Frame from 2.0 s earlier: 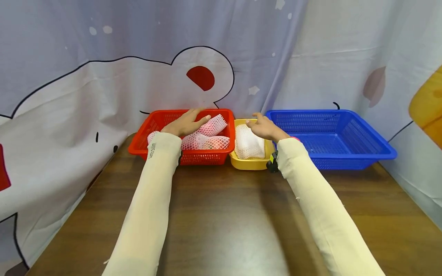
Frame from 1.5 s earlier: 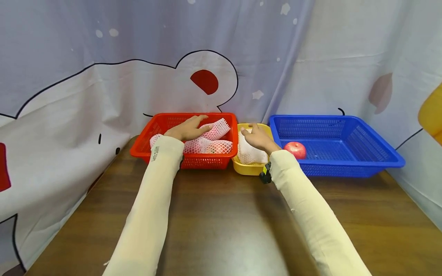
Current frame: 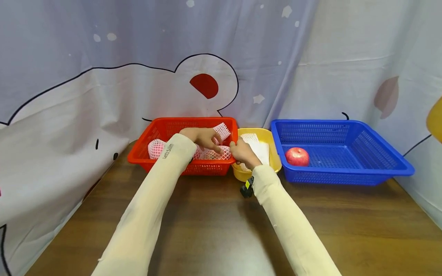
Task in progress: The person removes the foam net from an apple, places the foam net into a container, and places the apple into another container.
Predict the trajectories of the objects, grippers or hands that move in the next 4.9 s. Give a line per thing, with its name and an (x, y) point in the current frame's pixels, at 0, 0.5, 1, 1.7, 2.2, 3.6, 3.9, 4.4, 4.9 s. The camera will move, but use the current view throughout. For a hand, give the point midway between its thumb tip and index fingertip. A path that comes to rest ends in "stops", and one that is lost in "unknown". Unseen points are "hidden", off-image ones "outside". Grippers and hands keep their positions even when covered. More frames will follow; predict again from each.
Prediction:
red-yellow apple: (217, 155) (217, 155) (221, 153) (220, 152) (219, 148) (220, 135) (221, 134) (219, 135) (226, 141)
white foam net: (219, 154) (219, 154) (223, 153) (221, 152) (220, 148) (220, 138) (221, 137) (220, 138) (227, 144)
left hand: (222, 149) (221, 155) (218, 156) (224, 150) (221, 147) (222, 134) (223, 134) (223, 133) (232, 137)
right hand: (231, 144) (231, 144) (231, 144) (231, 144) (231, 144) (232, 140) (232, 141) (241, 139) (247, 139)

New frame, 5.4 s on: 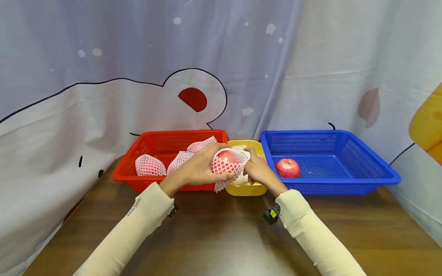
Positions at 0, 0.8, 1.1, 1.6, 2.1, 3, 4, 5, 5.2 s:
red-yellow apple: (225, 164) (236, 179) (242, 195) (244, 210) (246, 218) (251, 225) (249, 222) (252, 234) (252, 234)
white foam net: (227, 167) (237, 182) (243, 198) (246, 212) (247, 220) (253, 226) (252, 223) (253, 234) (253, 234)
left hand: (230, 161) (240, 176) (247, 191) (249, 205) (250, 212) (254, 220) (252, 219) (242, 197) (241, 195)
right hand: (245, 157) (245, 157) (245, 159) (244, 167) (247, 174) (251, 180) (251, 178) (252, 172) (255, 170)

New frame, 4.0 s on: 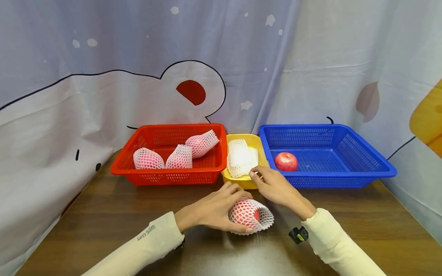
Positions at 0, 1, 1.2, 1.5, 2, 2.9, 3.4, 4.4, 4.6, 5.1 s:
red-yellow apple: (247, 215) (250, 227) (250, 227) (250, 227) (250, 227) (251, 229) (249, 224) (244, 216) stops
white foam net: (250, 216) (252, 227) (252, 227) (252, 227) (252, 227) (252, 229) (251, 225) (242, 216) stops
left hand: (250, 213) (241, 191) (239, 189) (241, 192) (246, 209) (250, 225) (247, 220) (234, 211) (234, 210) (234, 207)
right hand: (250, 173) (251, 167) (253, 164) (255, 163) (258, 171) (255, 185) (254, 186) (256, 201) (260, 206) (257, 205)

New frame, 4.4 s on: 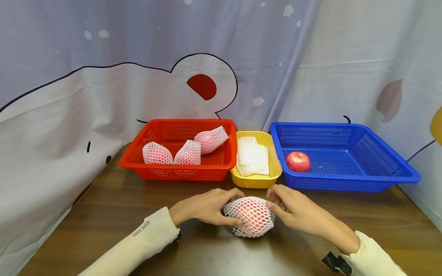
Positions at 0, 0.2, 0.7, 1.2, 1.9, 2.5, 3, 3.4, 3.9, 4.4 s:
red-yellow apple: (252, 216) (252, 216) (252, 214) (253, 212) (256, 215) (256, 215) (266, 206) (271, 200) (279, 194) (286, 187)
white foam net: (251, 216) (251, 216) (250, 213) (251, 212) (252, 213) (249, 214) (251, 208) (249, 205) (245, 194) (244, 188)
left hand: (242, 210) (242, 209) (242, 207) (244, 207) (241, 209) (239, 209) (242, 205) (240, 200) (234, 186) (233, 182)
right hand: (266, 202) (269, 207) (267, 207) (265, 205) (256, 211) (252, 214) (260, 204) (267, 199) (271, 194) (278, 186)

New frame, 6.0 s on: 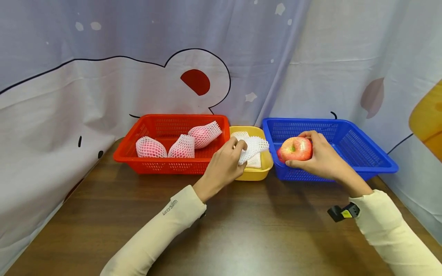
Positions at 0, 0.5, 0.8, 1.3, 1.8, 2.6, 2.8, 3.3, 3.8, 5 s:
red-yellow apple: (295, 151) (301, 143) (304, 138) (308, 135) (313, 137) (315, 145) (314, 147) (314, 152) (313, 154) (313, 139)
white foam net: (252, 148) (260, 148) (260, 146) (244, 141) (245, 146) (248, 148) (248, 149) (250, 149) (250, 151) (249, 153)
left hand: (243, 155) (250, 150) (252, 146) (254, 142) (253, 155) (253, 165) (253, 164) (255, 154) (253, 152) (252, 149)
right hand: (292, 150) (296, 142) (297, 137) (302, 133) (306, 135) (309, 141) (306, 142) (305, 149) (306, 151) (305, 137)

